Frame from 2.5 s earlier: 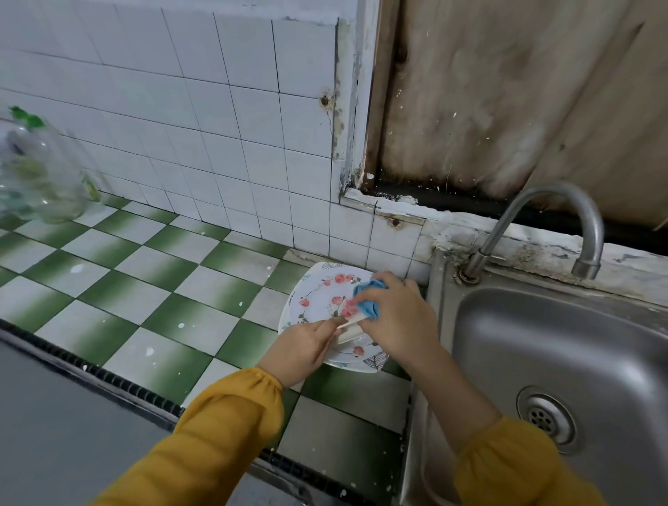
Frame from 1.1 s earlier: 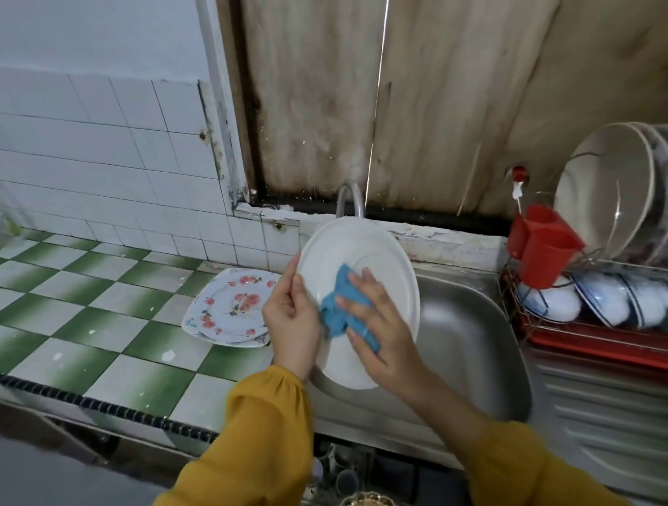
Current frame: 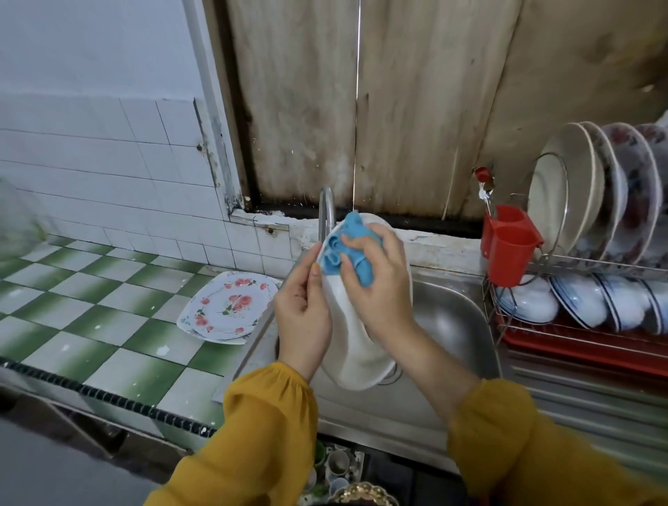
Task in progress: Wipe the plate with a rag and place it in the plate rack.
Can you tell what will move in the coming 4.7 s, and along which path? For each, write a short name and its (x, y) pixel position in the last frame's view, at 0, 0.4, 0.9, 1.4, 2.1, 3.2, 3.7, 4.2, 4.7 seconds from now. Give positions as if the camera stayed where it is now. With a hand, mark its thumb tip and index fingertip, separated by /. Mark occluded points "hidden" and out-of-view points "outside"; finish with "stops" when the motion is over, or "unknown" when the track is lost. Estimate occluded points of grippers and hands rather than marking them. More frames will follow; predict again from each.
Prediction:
blue rag: (349, 248) (367, 327) (407, 236) (404, 267) (340, 310) (368, 325) (403, 234) (359, 223) (344, 236)
white plate with orange flowers: (361, 305) (333, 268) (352, 307) (349, 306) (352, 285) (328, 258) (342, 282) (335, 295) (324, 299)
left hand: (313, 265)/(319, 242) (248, 250)/(250, 229) (281, 260)/(290, 239) (280, 267)/(288, 244) (280, 250)/(291, 231) (238, 239)/(240, 219) (284, 253)/(294, 225) (302, 254)/(314, 236) (313, 252)/(318, 231)
right hand: (343, 255)/(345, 243) (353, 334)/(356, 327) (402, 237)/(395, 223) (404, 263)/(409, 234) (344, 318)/(329, 282) (349, 334)/(350, 321) (396, 225)/(392, 215) (351, 226)/(346, 213) (336, 239)/(343, 203)

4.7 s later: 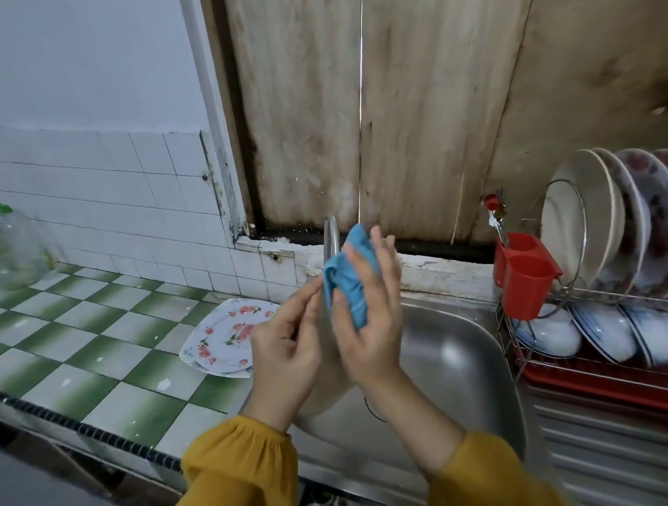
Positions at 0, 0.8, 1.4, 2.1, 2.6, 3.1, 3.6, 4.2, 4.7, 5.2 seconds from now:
blue rag: (349, 278) (362, 289) (327, 285) (343, 357) (386, 269) (391, 288) (389, 267) (381, 329) (447, 289) (400, 305)
white plate with orange flowers: (328, 349) (323, 314) (329, 351) (308, 294) (339, 330) (337, 320) (339, 332) (308, 294) (347, 302) (359, 357)
left hand: (316, 297)/(321, 274) (270, 281)/(276, 264) (290, 311)/(298, 286) (218, 284)/(219, 265) (293, 295)/(303, 278) (279, 285)/(287, 266) (291, 300)/(299, 281) (214, 280)/(209, 255) (247, 314)/(272, 313) (291, 334)/(294, 302)
right hand: (340, 281)/(347, 242) (359, 282)/(358, 247) (331, 274)/(338, 233) (326, 367)/(339, 352) (383, 263)/(380, 260) (390, 281)/(414, 247) (386, 257)/(397, 227) (378, 314)/(397, 281) (457, 263)/(443, 265) (388, 282)/(379, 260)

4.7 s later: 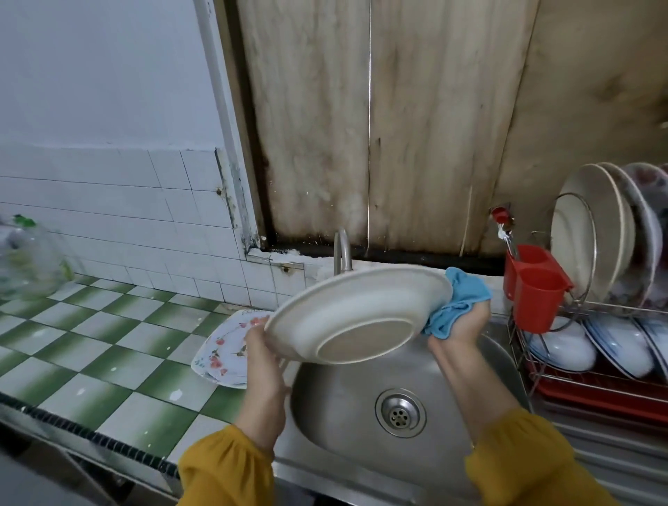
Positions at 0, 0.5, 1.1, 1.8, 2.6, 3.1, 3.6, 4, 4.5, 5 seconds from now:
blue rag: (457, 302) (411, 317) (380, 308) (316, 365) (341, 314) (362, 299) (355, 291) (306, 335) (367, 282) (334, 311)
white plate with orange flowers: (359, 314) (370, 369) (366, 360) (346, 338) (352, 341) (350, 348) (350, 349) (351, 347) (359, 363) (363, 351)
left hand: (262, 325)/(286, 324) (304, 345)/(307, 313) (305, 309)/(309, 288) (294, 302)/(296, 281) (317, 309)/(325, 291) (328, 316)/(343, 314) (304, 314)/(298, 294) (285, 319)/(290, 300) (317, 330)/(320, 316) (309, 319)/(305, 299)
right hand: (467, 276)/(453, 278) (398, 294)/(390, 272) (372, 295)/(383, 263) (314, 376)/(304, 335) (337, 301)/(369, 263) (355, 289)/(394, 255) (354, 270)/(374, 229) (299, 323)/(316, 273) (365, 267)/(394, 235) (329, 297)/(364, 252)

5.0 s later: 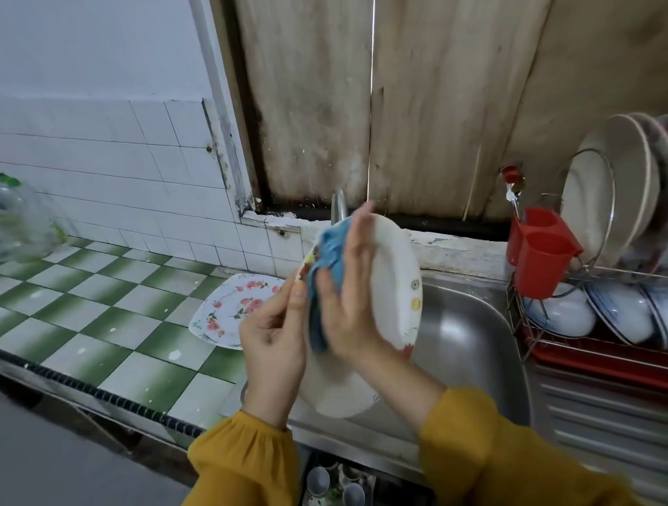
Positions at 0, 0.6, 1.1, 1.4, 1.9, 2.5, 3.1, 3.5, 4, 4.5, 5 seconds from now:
blue rag: (327, 273) (335, 263) (291, 344) (374, 259) (371, 284) (449, 314) outside outside hidden outside outside
white plate with orange flowers: (357, 315) (359, 336) (330, 318) (326, 326) (326, 328) (402, 313) (576, 316) outside outside outside outside
left hand: (299, 281)/(296, 260) (307, 301)/(304, 274) (251, 283)/(265, 268) (260, 291)/(270, 277) (253, 299)/(256, 280) (328, 286)/(323, 259) (435, 273)/(450, 265) (667, 323)/(646, 254) outside outside outside
right hand: (322, 259)/(360, 211) (338, 242)/(367, 193) (286, 352)/(298, 297) (380, 243)/(414, 212) (369, 273)/(390, 235) (436, 309)/(455, 271) (648, 363)/outside outside outside outside outside

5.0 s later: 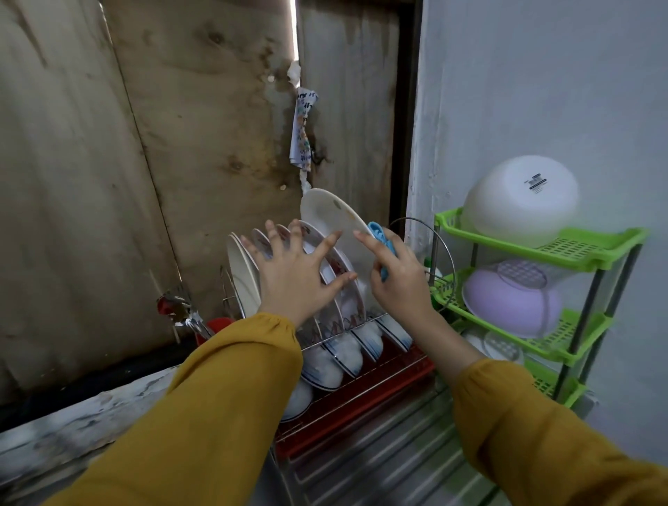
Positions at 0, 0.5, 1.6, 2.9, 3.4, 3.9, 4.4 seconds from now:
blue rag: (380, 242) (382, 268) (181, 444) outside outside outside outside
white plate with orange flowers: (342, 245) (342, 255) (332, 268) hidden hidden hidden hidden
left hand: (356, 269)/(336, 225) (355, 270)/(334, 220) (155, 467)/(142, 403) outside outside outside outside
right hand: (378, 265)/(359, 229) (372, 290)/(360, 251) (186, 470)/(167, 400) outside outside outside outside

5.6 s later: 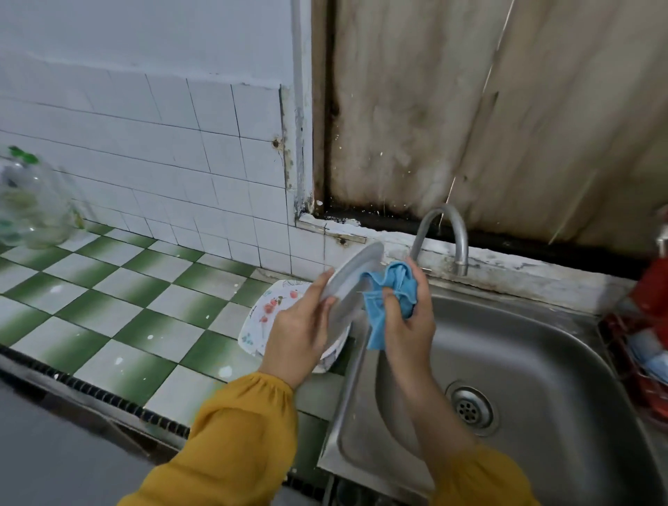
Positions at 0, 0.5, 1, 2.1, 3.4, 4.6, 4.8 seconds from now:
blue rag: (388, 297) (494, 367) (577, 426) (583, 331) (621, 319) (594, 363) (606, 299)
white plate with pink roses: (348, 294) (495, 371) (553, 391) (572, 388) (565, 399) (533, 356) (554, 368)
left hand: (333, 298)/(329, 264) (458, 342)/(457, 308) (513, 376)/(520, 349) (553, 359)/(568, 327) (565, 369)/(604, 344) (510, 328)/(530, 302) (545, 331)/(580, 304)
right hand: (387, 289)/(404, 258) (488, 374)/(482, 324) (567, 454)/(553, 384) (588, 341)/(566, 304) (630, 305)/(604, 280) (576, 374)/(571, 321) (608, 292)/(609, 237)

